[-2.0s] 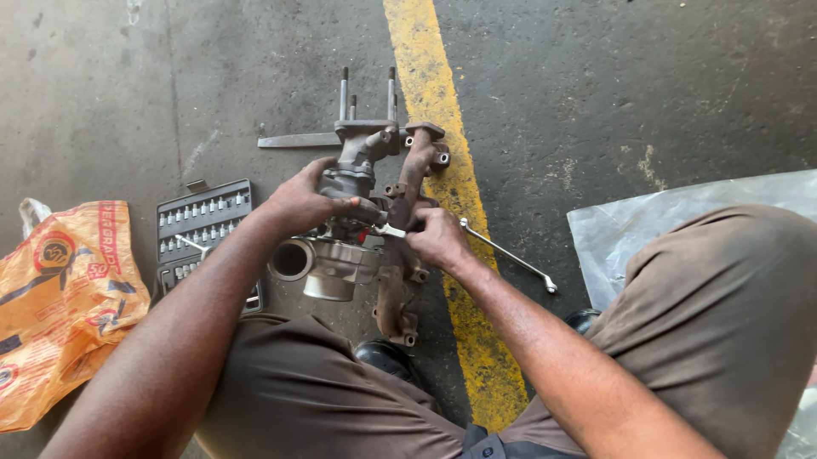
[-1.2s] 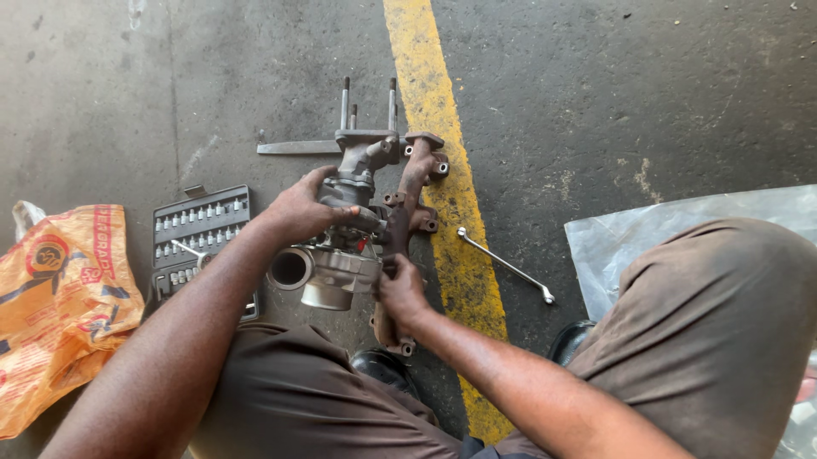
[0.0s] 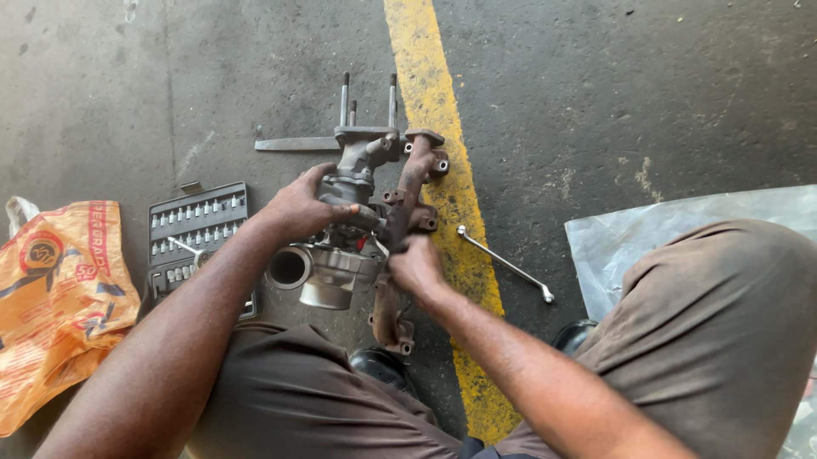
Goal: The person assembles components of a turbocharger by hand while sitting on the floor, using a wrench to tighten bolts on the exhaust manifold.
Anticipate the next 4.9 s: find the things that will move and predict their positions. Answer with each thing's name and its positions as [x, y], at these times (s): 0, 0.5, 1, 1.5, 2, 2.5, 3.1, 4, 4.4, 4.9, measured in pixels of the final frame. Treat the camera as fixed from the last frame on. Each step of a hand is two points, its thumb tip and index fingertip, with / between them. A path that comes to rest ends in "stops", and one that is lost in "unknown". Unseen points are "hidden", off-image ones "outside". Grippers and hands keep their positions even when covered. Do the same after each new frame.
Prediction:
right hand: [394, 263]/[392, 255] [402, 249]/[399, 247] [387, 268]/[385, 261] [401, 251]/[395, 248] [383, 282]/[383, 273] [403, 236]/[402, 237] [400, 263]/[397, 254] [402, 253]/[399, 250] [396, 246]/[395, 242] [394, 261]/[391, 265]

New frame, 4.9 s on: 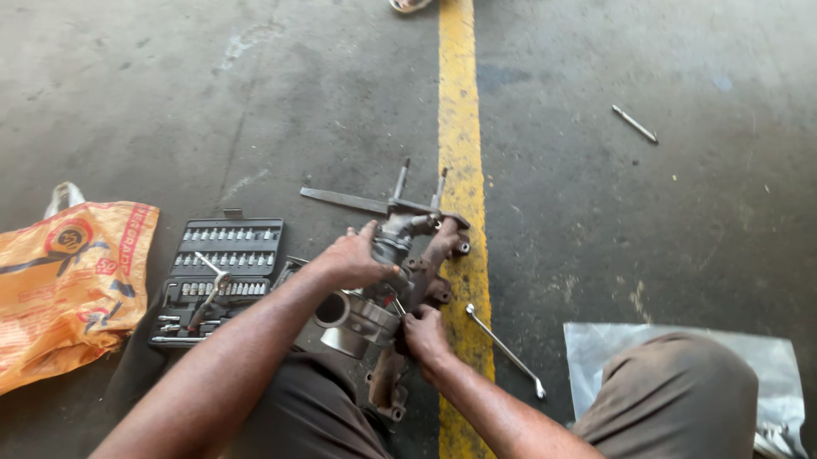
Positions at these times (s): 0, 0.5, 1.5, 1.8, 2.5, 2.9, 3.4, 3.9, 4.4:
right hand: [405, 317]/[400, 320] [421, 306]/[414, 308] [394, 333]/[393, 320] [420, 315]/[414, 313] [399, 331]/[400, 318] [418, 307]/[414, 303] [399, 333]/[400, 318] [424, 309]/[416, 304] [409, 326]/[406, 320]

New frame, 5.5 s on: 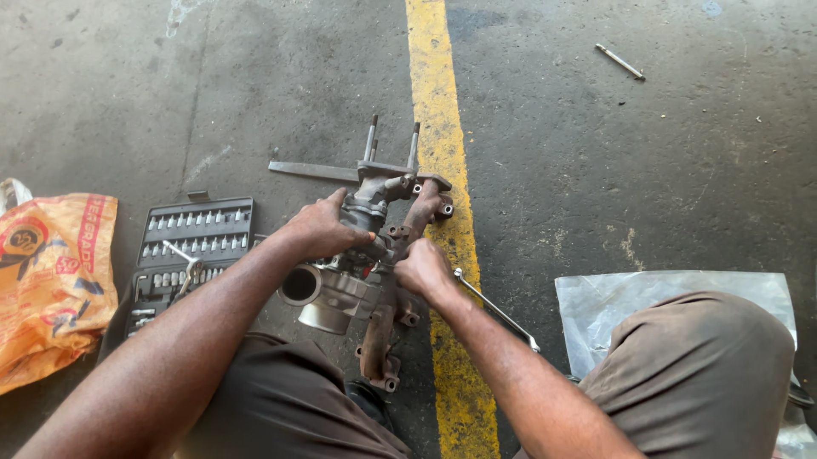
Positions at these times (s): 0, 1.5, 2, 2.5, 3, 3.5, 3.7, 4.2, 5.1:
small silver wrench: [387, 266] [389, 268] [389, 276] [384, 288] [390, 267] [389, 275] [390, 268] [391, 276] [394, 274]
right hand: [403, 273]/[402, 270] [399, 275]/[399, 275] [405, 291]/[401, 280] [385, 317]/[382, 309] [411, 271]/[410, 269] [404, 288]/[400, 286] [409, 272]/[404, 272] [405, 290]/[401, 283] [412, 280]/[404, 275]

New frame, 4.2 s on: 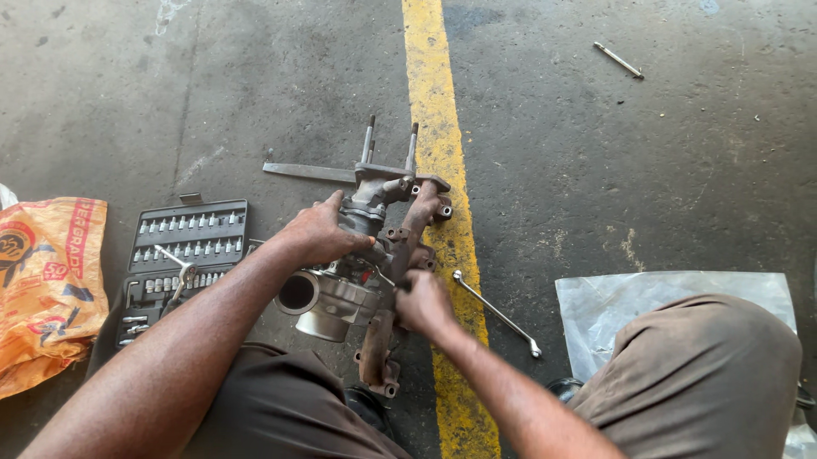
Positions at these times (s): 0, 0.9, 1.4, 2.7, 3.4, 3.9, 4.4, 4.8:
right hand: [402, 295]/[397, 287] [408, 285]/[400, 280] [385, 308]/[387, 297] [376, 318]/[377, 307] [391, 295]/[396, 291] [402, 277]/[400, 278] [399, 303]/[394, 296] [396, 292]/[395, 285]

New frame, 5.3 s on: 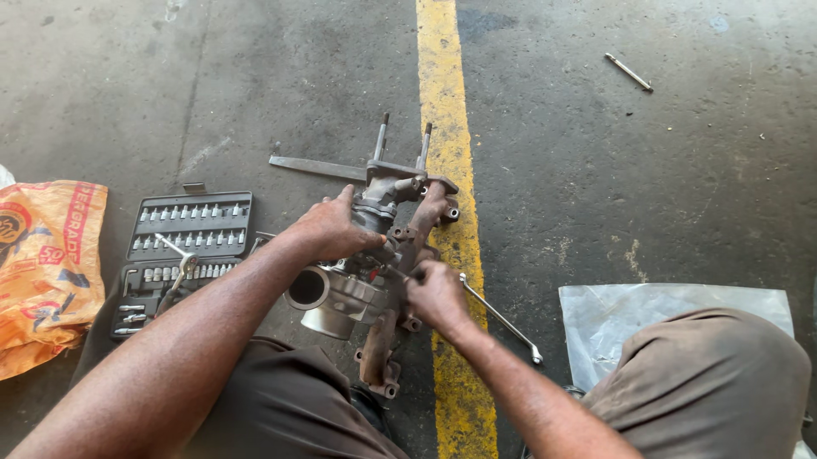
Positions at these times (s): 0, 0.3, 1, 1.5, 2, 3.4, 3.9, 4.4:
small silver wrench: [398, 274] [398, 270] [394, 282] [384, 293] [396, 278] [398, 271] [391, 295] [385, 299]
right hand: [412, 285]/[407, 284] [413, 272]/[405, 277] [406, 291]/[405, 293] [386, 320]/[384, 312] [408, 288]/[405, 290] [415, 275]/[413, 278] [405, 314]/[402, 311] [382, 329]/[380, 324]

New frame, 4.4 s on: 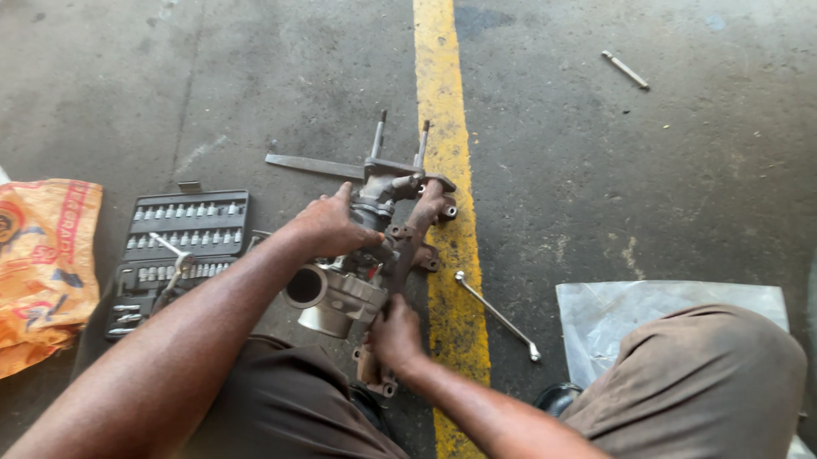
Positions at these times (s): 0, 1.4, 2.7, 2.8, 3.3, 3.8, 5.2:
small silver wrench: [384, 288] [385, 281] [397, 266] [397, 266] [389, 280] stops
right hand: [381, 318]/[379, 313] [392, 301]/[391, 298] [414, 277]/[411, 280] [411, 278]/[412, 283] [400, 301]/[399, 300] [381, 310]/[387, 293] [395, 299]/[390, 299]

